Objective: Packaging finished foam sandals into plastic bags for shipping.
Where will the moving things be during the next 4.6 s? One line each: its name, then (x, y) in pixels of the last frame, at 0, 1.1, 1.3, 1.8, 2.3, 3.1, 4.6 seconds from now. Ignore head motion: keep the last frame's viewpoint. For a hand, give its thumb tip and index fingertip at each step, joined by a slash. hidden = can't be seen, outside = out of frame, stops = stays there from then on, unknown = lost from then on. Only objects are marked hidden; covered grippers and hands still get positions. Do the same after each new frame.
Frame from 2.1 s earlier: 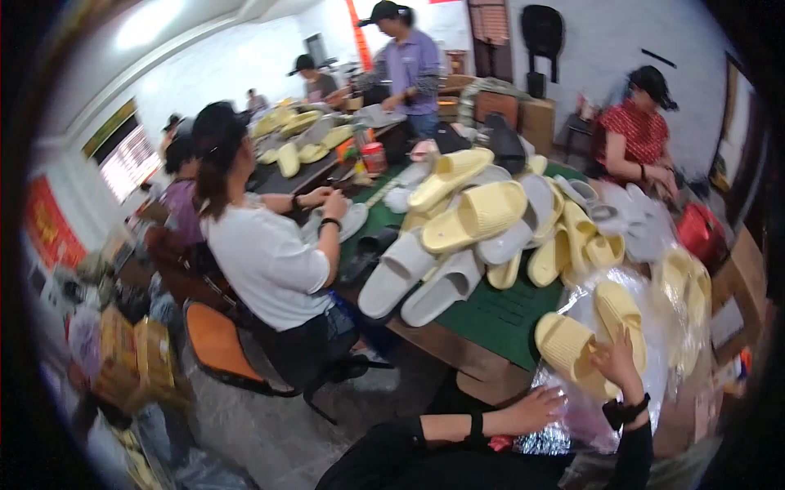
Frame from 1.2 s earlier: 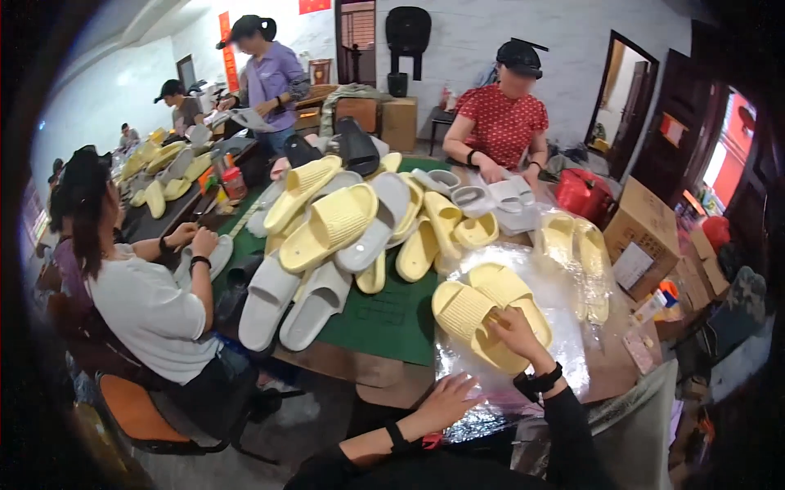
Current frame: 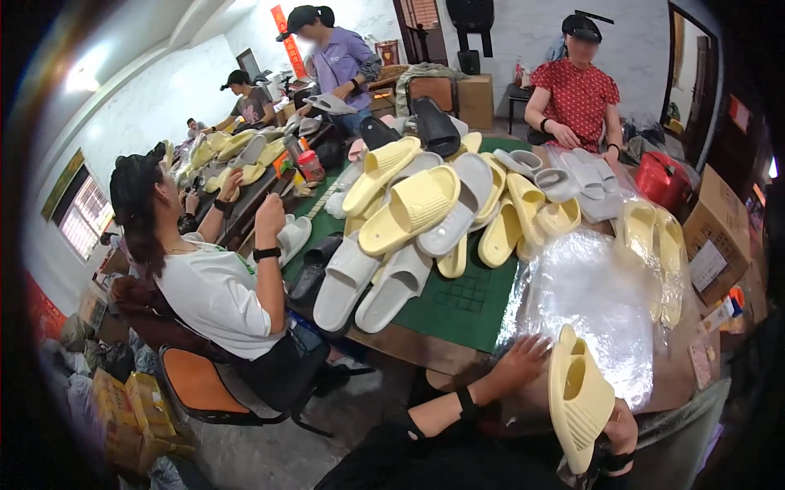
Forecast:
pair of yellow foam sandals: (579, 399) (569, 396) (572, 396) (560, 396) (560, 400) (593, 388) (587, 326)
left hand: (538, 368)/(552, 344) (549, 356)/(553, 345) (558, 349)/(560, 340) (557, 361)/(561, 353) (553, 353)/(562, 335) (570, 370)/(585, 351) (544, 389)/(541, 343)
right hand: (603, 424)/(589, 399) (605, 423)/(585, 399) (610, 423)/(591, 399) (605, 424)/(582, 398) (591, 425)/(582, 405) (577, 411)/(589, 392) (571, 339)/(588, 322)

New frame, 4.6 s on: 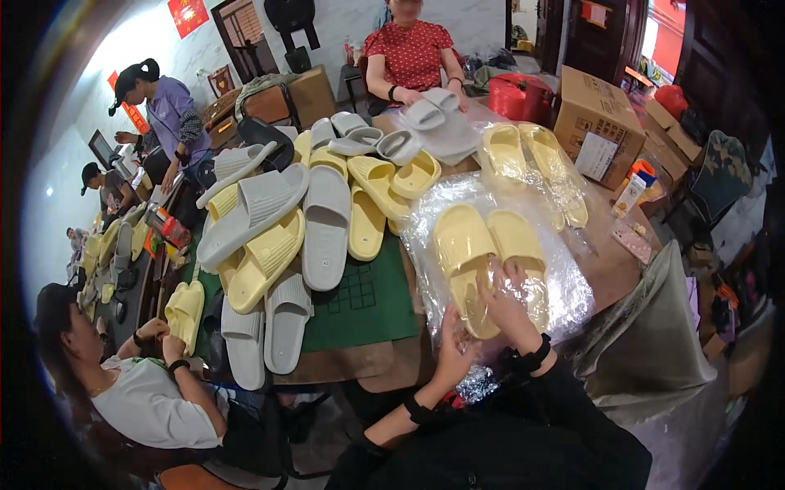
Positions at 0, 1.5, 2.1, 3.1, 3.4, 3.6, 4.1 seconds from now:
right hand: (480, 286)/(489, 262) (517, 311)/(525, 291) (492, 330)/(499, 328) (482, 337)/(484, 333) (483, 336)/(480, 328) stops

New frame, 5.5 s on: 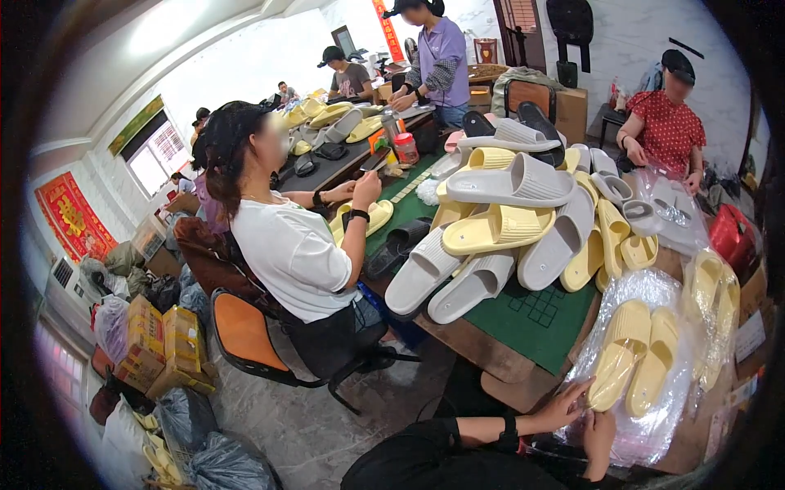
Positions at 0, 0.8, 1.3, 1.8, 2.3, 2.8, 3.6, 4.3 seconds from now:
pair of yellow foam sandals: (634, 356) (636, 354) (640, 351) (638, 350) (637, 351) (646, 352) (664, 356) (648, 368)
clear plastic bag: (632, 364) (633, 364) (636, 360) (635, 360) (634, 361) (643, 361) (660, 361) (645, 375)
left hand: (580, 410)/(593, 377) (578, 410)/(590, 378) (570, 414)/(584, 382) (564, 409)/(576, 379) (566, 399)/(572, 378) (568, 404)/(578, 377) (572, 370)/(565, 342) (597, 381)/(596, 370)
right hand: (590, 413)/(593, 407) (595, 413)/(597, 417) (597, 409)/(604, 405) (569, 411)/(580, 405) (610, 420)/(614, 411) (564, 423)/(598, 392) (625, 414)/(644, 406) (622, 416)/(640, 409)

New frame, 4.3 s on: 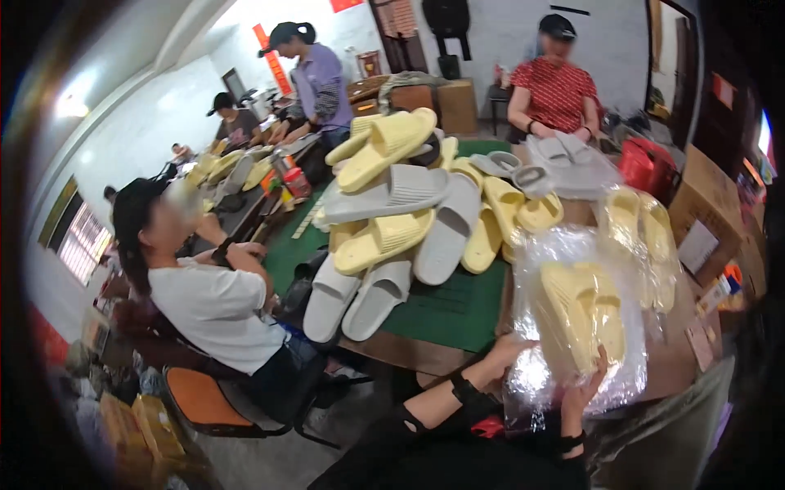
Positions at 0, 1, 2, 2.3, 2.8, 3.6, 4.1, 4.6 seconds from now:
pair of yellow foam sandals: (581, 318) (557, 294) (675, 450) (668, 444) (616, 458) (618, 459) hidden hidden
clear plastic bag: (580, 326) (554, 305) (672, 453) (665, 447) (614, 459) (616, 460) hidden hidden
large green woven sack: (675, 435) (675, 435) (675, 435) (675, 435) (675, 435) (683, 458) (679, 446) (673, 435)
left hand: (538, 345)/(535, 335) (512, 337)/(511, 325) (499, 327)/(468, 291) (528, 391)/(543, 375) (524, 396)/(539, 378) (525, 397)/(538, 379) (552, 428)/(573, 412) (598, 451)/(615, 428)
right hand: (578, 369)/(595, 356) (552, 350)/(570, 338) (660, 466)/(670, 471) (660, 446)/(673, 447) (606, 467)/(618, 460) (603, 418)/(598, 427) (568, 428)/(576, 435) (560, 439)/(570, 431)

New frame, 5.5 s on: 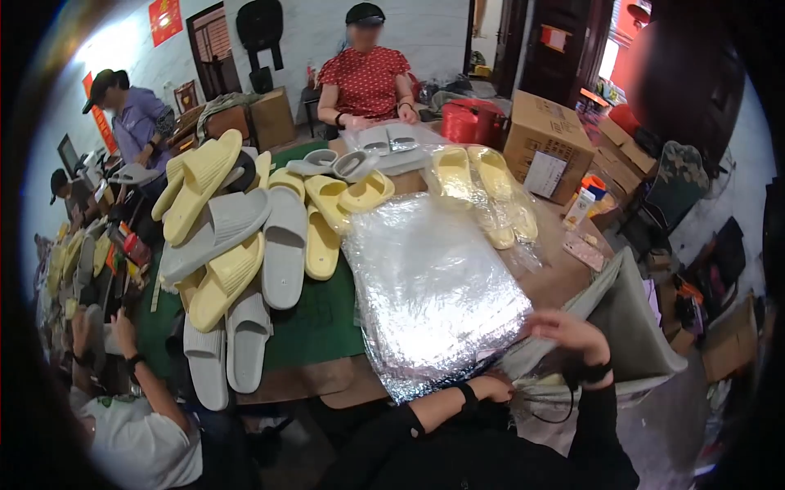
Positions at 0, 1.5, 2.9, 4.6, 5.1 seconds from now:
bagged large yellow sandals: (471, 175) (464, 178) hidden (597, 364) (609, 355)
large green woven sack: (601, 343) (606, 336) (584, 334) (602, 342) (601, 340)
left hand: (507, 397)/(506, 393) (502, 390)/(501, 386) (506, 393)/(504, 388) (501, 421)/(518, 410) (501, 420)/(514, 412)
right hand: (534, 332)/(522, 319) (504, 180)/(490, 182) unknown

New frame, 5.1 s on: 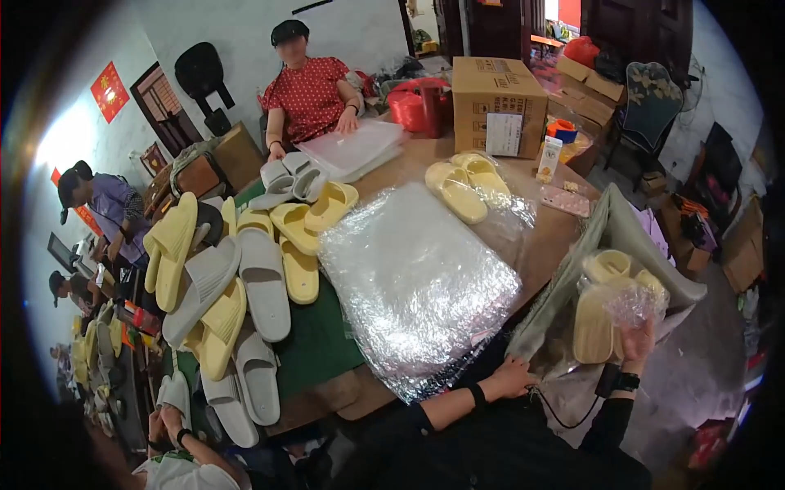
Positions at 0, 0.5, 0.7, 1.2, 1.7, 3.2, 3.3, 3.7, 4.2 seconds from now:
bagged large yellow sandals: (616, 304) (597, 288) (602, 307) hidden hidden hidden hidden hidden hidden
large green woven sack: (607, 288) (601, 285) (607, 287) (606, 288) (614, 294) (614, 305) stops
left hand: (523, 393)/(536, 381) (521, 395)/(533, 386) (524, 395)/(534, 386) (521, 394)/(530, 384) (513, 390)/(524, 376) (447, 354)/(447, 327) (439, 348)/(438, 326) (434, 343)/(436, 320) (416, 376)/(430, 355)
right hand: (652, 317)/(644, 295) (636, 297)/(633, 274) (640, 307)/(634, 293) (593, 280)/(598, 271) (458, 260)/(467, 234) (493, 216)/(497, 218) (499, 227)/(497, 231) (490, 195)/(488, 192) (396, 328)/(394, 319)

